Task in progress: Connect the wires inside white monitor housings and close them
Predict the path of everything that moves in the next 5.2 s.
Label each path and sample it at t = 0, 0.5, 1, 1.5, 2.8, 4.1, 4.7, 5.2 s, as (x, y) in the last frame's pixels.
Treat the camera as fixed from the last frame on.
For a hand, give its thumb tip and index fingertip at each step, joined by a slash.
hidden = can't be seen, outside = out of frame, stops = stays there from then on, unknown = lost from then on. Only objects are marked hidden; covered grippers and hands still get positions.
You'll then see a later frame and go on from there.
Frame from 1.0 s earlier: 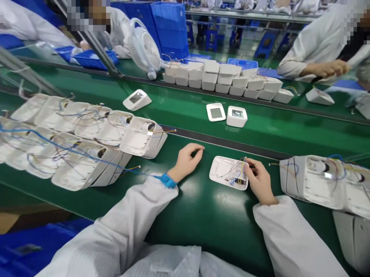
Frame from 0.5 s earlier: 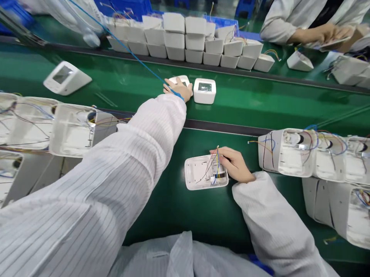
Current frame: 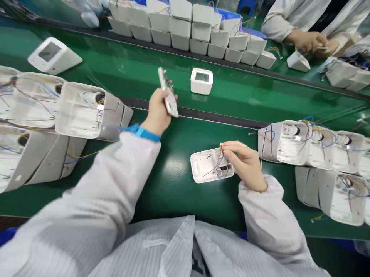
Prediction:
white monitor housing with wires: (212, 165) (212, 165) (212, 165) (212, 165) (212, 165) (212, 165) (204, 177) (206, 185)
white display front panel: (184, 97) (183, 145) (189, 153) (189, 158) (196, 163) (203, 154) (185, 156) (191, 158)
right hand: (224, 151)/(219, 151) (226, 140)/(224, 150) (212, 168)/(210, 169) (212, 156)/(210, 156) (205, 161)/(209, 165) (208, 168)/(205, 172) (212, 159)/(212, 157) (213, 169)/(212, 172)

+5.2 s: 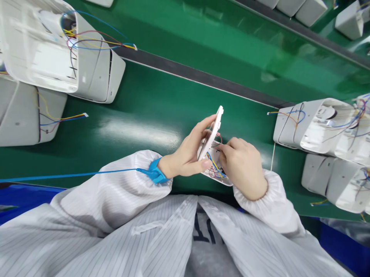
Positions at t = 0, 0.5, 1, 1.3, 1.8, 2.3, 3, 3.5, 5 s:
white monitor housing with wires: (219, 166) (219, 164) (219, 164) (219, 164) (219, 164) (219, 164) (222, 159) (224, 166) (222, 139)
white display front panel: (211, 134) (209, 136) (211, 136) (212, 137) (217, 140) (215, 138) (213, 132) (220, 141) (217, 154)
left hand: (211, 168)/(218, 121) (207, 178)/(218, 126) (210, 175)/(221, 125) (210, 174)/(222, 125) (214, 175)/(228, 127) (213, 176)/(222, 125) (213, 169)/(219, 119) (218, 175)/(224, 126) (218, 150)/(219, 123)
right hand: (223, 149)/(221, 152) (214, 140)/(214, 142) (217, 141)/(213, 144) (218, 141)/(214, 147) (219, 142)/(217, 148) (219, 142)/(217, 147) (223, 158)/(217, 161) (222, 144)/(217, 146) (229, 137)/(230, 117)

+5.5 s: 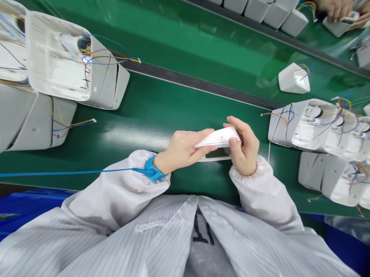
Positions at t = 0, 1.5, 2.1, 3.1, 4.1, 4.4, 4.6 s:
white monitor housing with wires: (219, 138) (215, 133) (214, 129) (207, 136) (220, 116) (192, 67) (140, 7)
white display front panel: (216, 154) (213, 150) (214, 145) (208, 147) (220, 113) (191, 65) (139, 2)
left hand: (215, 147)/(214, 133) (210, 140)/(213, 131) (209, 135)/(210, 124) (217, 152)/(203, 120) (217, 156)/(220, 153) (218, 157)/(220, 156) (217, 156)/(219, 156)
right hand: (230, 139)/(229, 120) (224, 134)/(222, 124) (230, 131)/(226, 115) (213, 145)/(213, 129) (237, 109)/(232, 121) (209, 78)/(207, 82) (200, 70)/(205, 57)

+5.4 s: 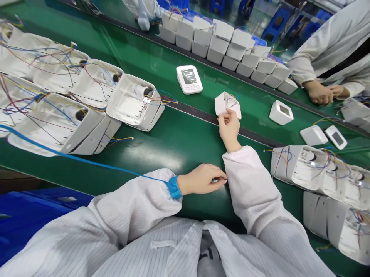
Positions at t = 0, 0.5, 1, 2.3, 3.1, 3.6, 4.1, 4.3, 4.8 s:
white monitor housing with wires: (228, 105) (226, 139) (254, 156) (297, 199) (270, 202) (327, 200) outside outside (369, 186)
left hand: (225, 181)/(227, 182) (227, 206)/(225, 202) (226, 206)/(227, 205) (227, 206)/(228, 204) (226, 206)/(228, 204) (226, 206)/(228, 204) (226, 206)/(227, 205) (225, 207)/(226, 205) (230, 172)/(230, 176)
right hand: (221, 113)/(224, 108) (231, 149)/(229, 151) (236, 173)/(251, 160) (271, 212)/(275, 207) (292, 228)/(278, 216) (337, 231)/(338, 232) (366, 195)/(367, 199) (360, 196)/(362, 199) (266, 160)/(266, 152)

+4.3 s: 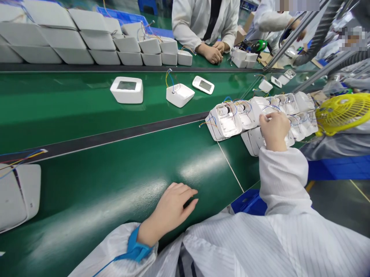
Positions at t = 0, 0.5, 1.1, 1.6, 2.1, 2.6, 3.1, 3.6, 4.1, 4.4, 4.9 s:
white monitor housing with wires: (180, 95) (180, 95) (155, 99) (166, 166) (168, 174) (167, 174) (168, 178) stops
white display front panel: (203, 85) (203, 85) (203, 85) (203, 85) (181, 86) (182, 89) (153, 123) (139, 164) (145, 163) (152, 163) (150, 164)
left hand: (195, 200)/(197, 196) (178, 171)/(182, 174) (161, 164)/(165, 163) (156, 160)/(159, 149) (166, 164)/(167, 156) (166, 164)/(167, 158) (150, 160)/(148, 144) (109, 172)/(145, 152) (132, 174)/(149, 156) (147, 175)/(151, 156) (145, 175)/(149, 161)
right hand: (262, 117)/(264, 118) (196, 140)/(191, 133) (160, 104)/(163, 109) (168, 116)/(168, 117) (173, 101)/(177, 96) (175, 103)/(178, 96) (163, 128)/(157, 120) (192, 178)/(179, 175) (146, 175)/(151, 173) (145, 174)/(156, 170) (149, 157)/(147, 162)

